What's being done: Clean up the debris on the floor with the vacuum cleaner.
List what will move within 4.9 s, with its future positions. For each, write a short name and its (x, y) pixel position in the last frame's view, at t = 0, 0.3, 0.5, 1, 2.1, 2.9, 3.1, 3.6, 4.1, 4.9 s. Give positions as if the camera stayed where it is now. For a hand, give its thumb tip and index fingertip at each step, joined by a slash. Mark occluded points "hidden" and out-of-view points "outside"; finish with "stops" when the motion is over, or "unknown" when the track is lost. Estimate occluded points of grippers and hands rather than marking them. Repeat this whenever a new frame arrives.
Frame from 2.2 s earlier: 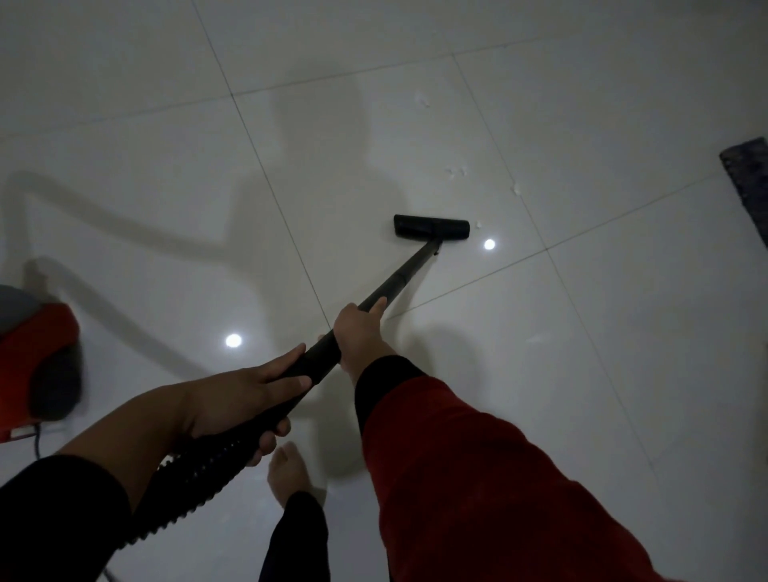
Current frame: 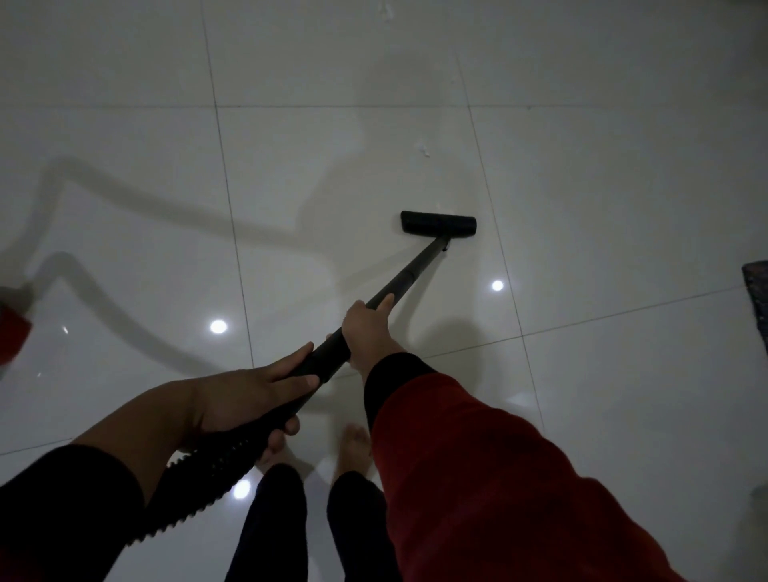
black vacuum tube with floor nozzle and hose: (379, 302) (355, 265) (350, 240) (382, 163) (364, 49) outside outside outside outside outside
left hand: (322, 378)/(319, 336) (289, 327)/(292, 291) (290, 294)/(293, 263) (339, 203)/(331, 182) (333, 58)/(325, 55) outside outside outside outside outside

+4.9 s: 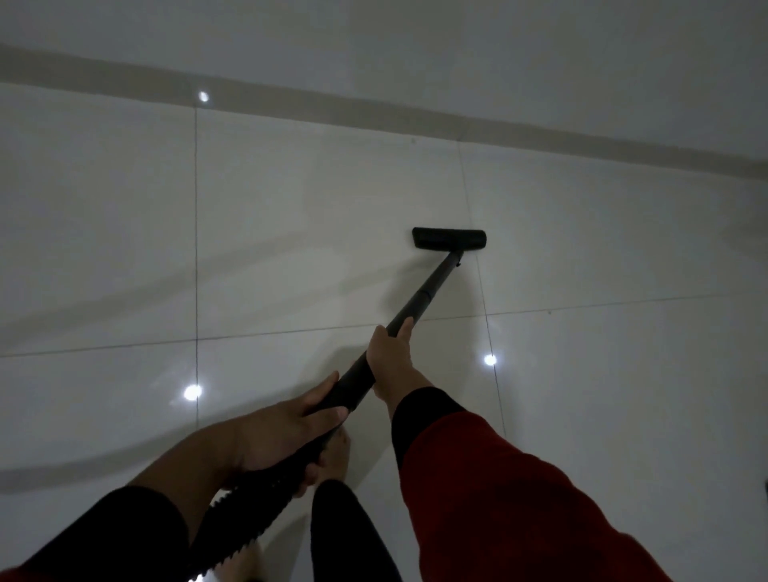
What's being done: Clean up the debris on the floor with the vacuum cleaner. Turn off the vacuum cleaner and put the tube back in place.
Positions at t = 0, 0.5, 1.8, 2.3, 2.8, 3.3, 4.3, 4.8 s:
black vacuum tube with floor nozzle and hose: (397, 325) (390, 414) outside outside outside outside outside outside
left hand: (349, 406)/(343, 361) (324, 525)/(325, 457) outside outside outside outside outside outside
right hand: (381, 331)/(410, 319) (363, 407)/(389, 390) outside outside outside outside outside outside

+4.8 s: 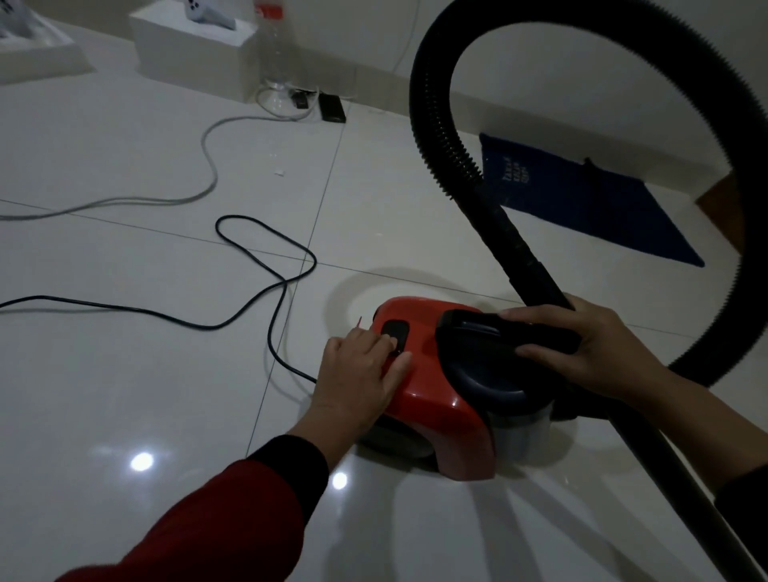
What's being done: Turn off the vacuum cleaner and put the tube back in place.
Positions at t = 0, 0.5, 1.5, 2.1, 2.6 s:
black vacuum tube with floor nozzle and hose: (596, 378) (611, 389) outside outside (610, 36)
red and black canister vacuum cleaner: (458, 382) (458, 383) outside outside (555, 73)
left hand: (405, 354)/(389, 350) (482, 330)/(452, 285) outside outside (549, 55)/(529, 62)
right hand: (517, 353)/(500, 312) (532, 362)/(508, 309) outside outside (573, 59)/(560, 35)

